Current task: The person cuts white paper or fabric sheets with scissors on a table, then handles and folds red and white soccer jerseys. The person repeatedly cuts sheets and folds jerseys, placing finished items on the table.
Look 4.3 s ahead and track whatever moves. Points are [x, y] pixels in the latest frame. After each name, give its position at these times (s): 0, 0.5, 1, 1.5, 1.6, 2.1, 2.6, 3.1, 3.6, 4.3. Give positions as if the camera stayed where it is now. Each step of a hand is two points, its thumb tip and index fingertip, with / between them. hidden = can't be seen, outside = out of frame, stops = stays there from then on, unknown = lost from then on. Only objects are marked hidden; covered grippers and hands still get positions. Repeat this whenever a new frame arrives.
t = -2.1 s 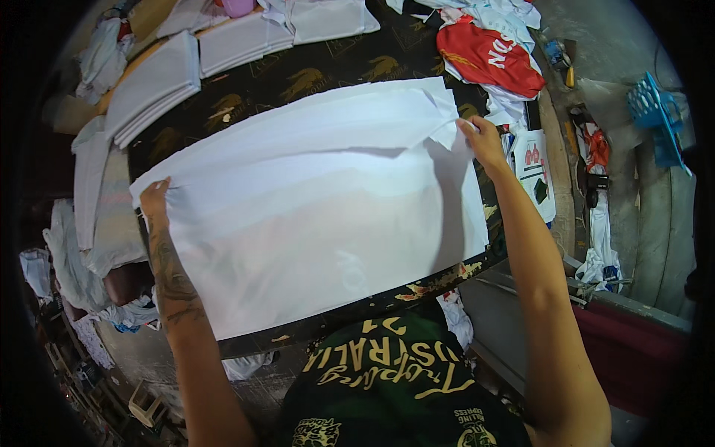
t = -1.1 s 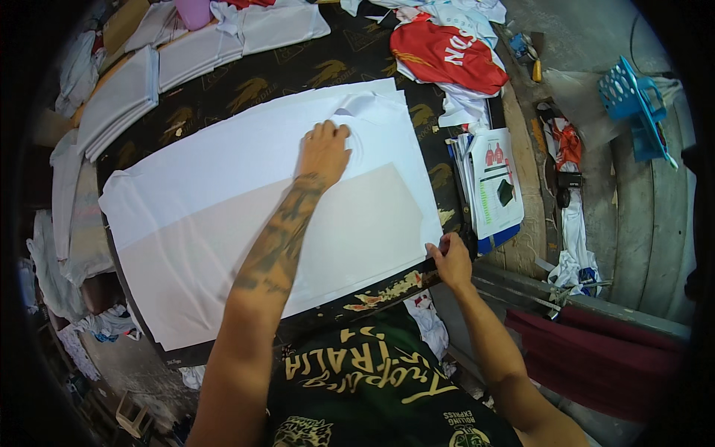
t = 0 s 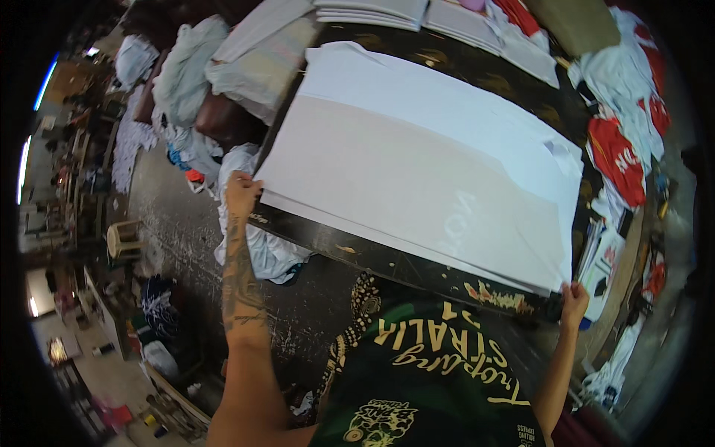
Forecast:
large white jersey fabric panel: [408, 184] [426, 195] [427, 194] [467, 208] [468, 207] [458, 205] [450, 206] [445, 203] [422, 198] [399, 191]
left hand: [260, 182]/[252, 178] [254, 193]/[248, 192] [315, 181]/[293, 156] [544, 164]/[553, 164] [550, 161]/[552, 161] [524, 159]/[523, 144] [416, 254]/[423, 247] [427, 259]/[435, 244] [388, 223]/[378, 193] [270, 213]/[263, 208]
right hand: [565, 284]/[565, 291] [576, 289]/[576, 295] [542, 293]/[542, 292] [528, 302]/[531, 300] [534, 305]/[535, 309] [533, 297]/[533, 308] [543, 280]/[543, 294] [527, 290]/[532, 296] [540, 287]/[552, 279] [460, 272]/[467, 257]

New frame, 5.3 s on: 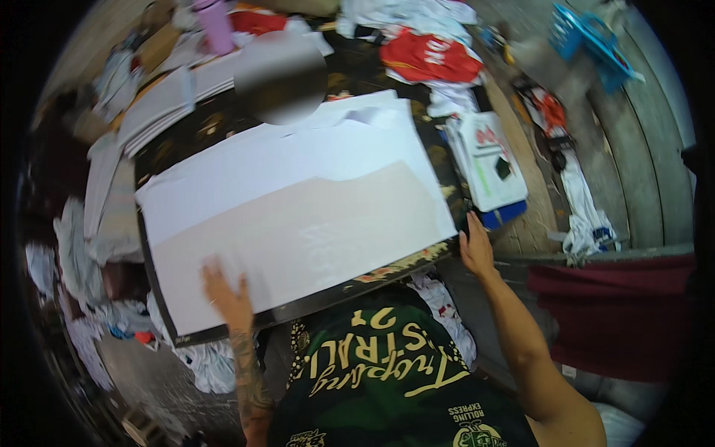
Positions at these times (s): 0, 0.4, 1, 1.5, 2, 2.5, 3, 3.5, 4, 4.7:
large green-handled scissors: [458, 201] [482, 239] [446, 262] [435, 262] [423, 257] [463, 232] [452, 214] [437, 193] [455, 165] [429, 149]
left hand: [245, 277]/[218, 262] [423, 248]/[424, 232] [411, 252]/[411, 245] [405, 254]/[408, 249] [401, 256]/[406, 252] [409, 240]/[419, 225] [412, 241]/[418, 228] [415, 241]/[420, 228] [420, 210]/[412, 191] [421, 214]/[412, 196]
right hand: [460, 234]/[470, 213] [469, 264]/[475, 263] [435, 302]/[440, 299] [421, 306]/[422, 311] [397, 291]/[406, 311] [463, 274]/[470, 282] [456, 263]/[474, 261] [439, 240]/[460, 246] [488, 184]/[498, 179] [463, 160]/[466, 137]

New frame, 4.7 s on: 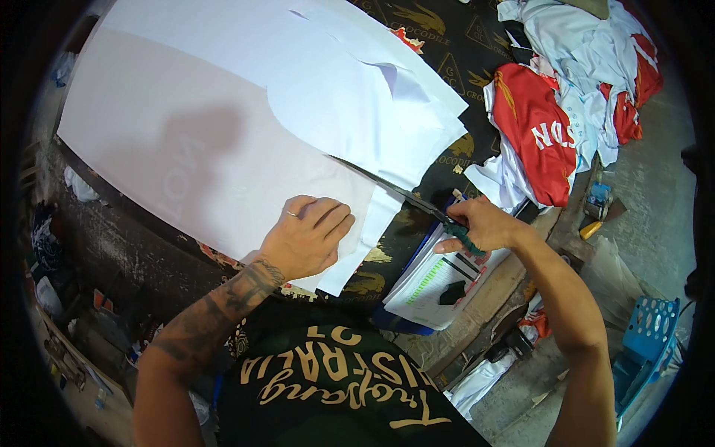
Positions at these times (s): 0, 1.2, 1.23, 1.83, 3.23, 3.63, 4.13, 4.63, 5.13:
large green-handled scissors: [419, 203] [280, 163] [277, 159] [305, 102] [189, 41] [161, 30] [133, 21] [199, 24] [273, 344]
white fabric offcut: hidden hidden hidden [301, 41] [301, 41] [301, 41] [301, 41] [301, 41] [433, 241]
left hand: [333, 244]/[345, 218] [240, 241]/[250, 232] [240, 243]/[251, 233] [228, 157]/[237, 120] [242, 164]/[249, 130] [235, 168]/[247, 130] [243, 167]/[258, 141] [168, 27]/[152, 9] [362, 351]/[390, 334]
right hand: [435, 251]/[468, 233] [270, 233]/[317, 232] [268, 233]/[314, 232] [327, 163]/[367, 159] [205, 90]/[251, 70] [174, 71]/[217, 46] [141, 54]/[179, 28] [195, 83]/[231, 102] [264, 328]/[268, 336]

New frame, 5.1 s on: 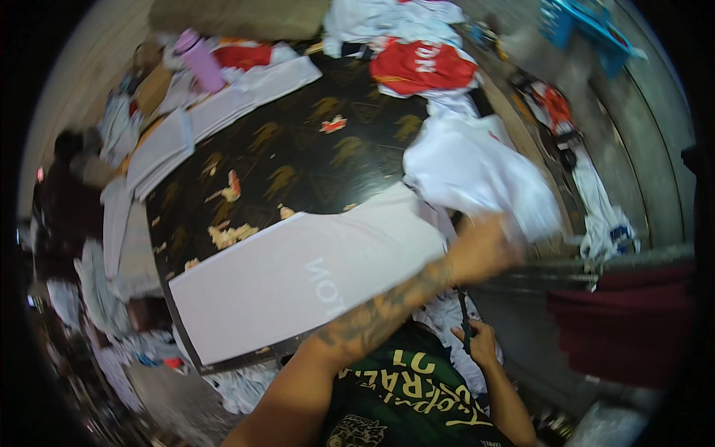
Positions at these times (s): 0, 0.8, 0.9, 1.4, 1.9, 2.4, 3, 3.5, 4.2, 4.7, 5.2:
large white jersey fabric panel: [307, 274] [311, 266] [317, 263] [338, 261] stops
large green-handled scissors: [465, 318] [466, 218] [469, 218] [469, 218] [469, 218] [469, 218] [469, 218] [466, 233] [458, 328] [426, 337] [420, 301]
small green neckline template: [510, 176] [510, 176] [510, 176] [454, 240] [448, 264] [411, 270] [427, 250] stops
left hand: [496, 248]/[496, 225] [403, 240]/[401, 231] [410, 258]/[408, 249] [448, 258]/[443, 228] [425, 275]/[422, 267] [413, 244]/[407, 241] [418, 245]/[425, 229] [412, 263]/[420, 239] [414, 268]/[425, 239] [389, 285]/[386, 279] [377, 280]/[376, 270]
right hand: [454, 324]/[463, 329] [476, 244]/[483, 236] [491, 217]/[498, 212] [467, 238]/[461, 231] [450, 263]/[446, 244] [415, 275]/[414, 282] [443, 263]/[445, 274] [463, 275]/[473, 276] [427, 363]/[439, 375] [414, 384]/[420, 368] [407, 342]/[425, 340]

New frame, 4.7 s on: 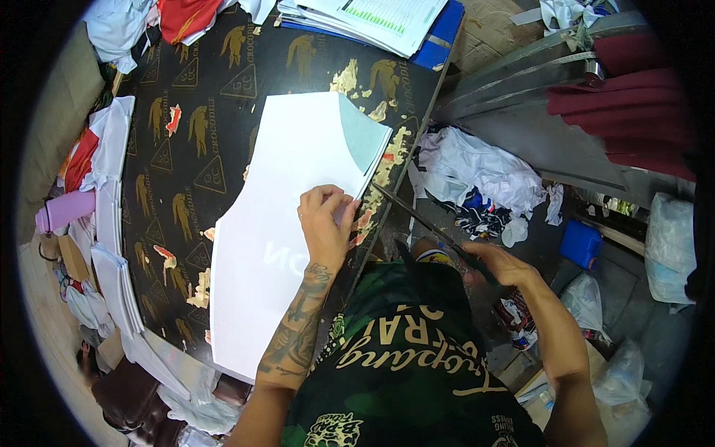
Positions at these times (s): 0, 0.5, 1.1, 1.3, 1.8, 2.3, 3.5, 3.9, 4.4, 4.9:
large white jersey fabric panel: [285, 235] [285, 235] [285, 235] [285, 235] [285, 235] [285, 235] [283, 276] [283, 341] [277, 319] [259, 311]
large green-handled scissors: [436, 231] [399, 198] [381, 216] [370, 212] [348, 179] [370, 90] hidden hidden hidden hidden
left hand: [355, 205]/[348, 202] [338, 214]/[328, 204] [333, 220]/[327, 206] [332, 222]/[328, 207] [331, 227]/[329, 209] [356, 216]/[357, 196] [376, 182]/[370, 185] [316, 372]/[318, 360] [299, 319]/[282, 326] [247, 309]/[220, 316]
right hand: [460, 283]/[456, 259] [421, 247]/[439, 228] [378, 268]/[402, 270] [354, 270]/[378, 275] [329, 232]/[356, 248] [403, 137]/[422, 128] [297, 102]/[287, 92] [202, 342]/[204, 306] [278, 223]/[267, 212] [295, 235]/[289, 219]

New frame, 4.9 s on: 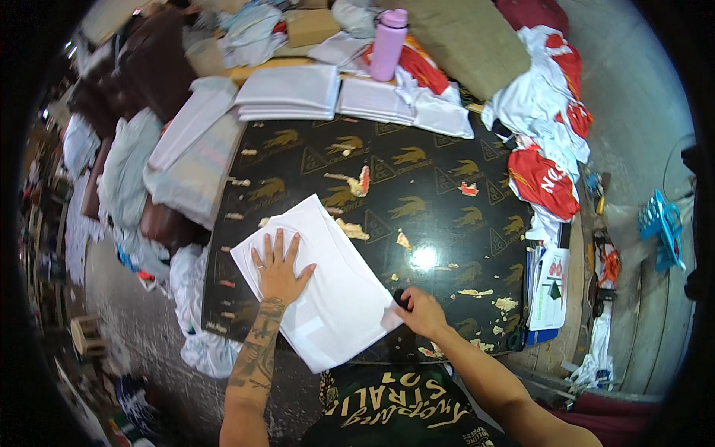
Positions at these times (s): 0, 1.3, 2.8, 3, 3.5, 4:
small white fabric sleeve pieces: [341, 50] [340, 51] [440, 265] [455, 298] [456, 300] [452, 375]
left hand: [311, 267]/[294, 235] [337, 63]/[331, 61] [421, 299]/[429, 278] [424, 320]/[430, 299] [426, 301]/[434, 281] [398, 372]/[389, 363]
right hand: [402, 304]/[409, 295] [428, 258]/[447, 241] [460, 246]/[471, 229] [465, 273]/[464, 259] [472, 309]/[474, 301] [484, 328]/[479, 322]

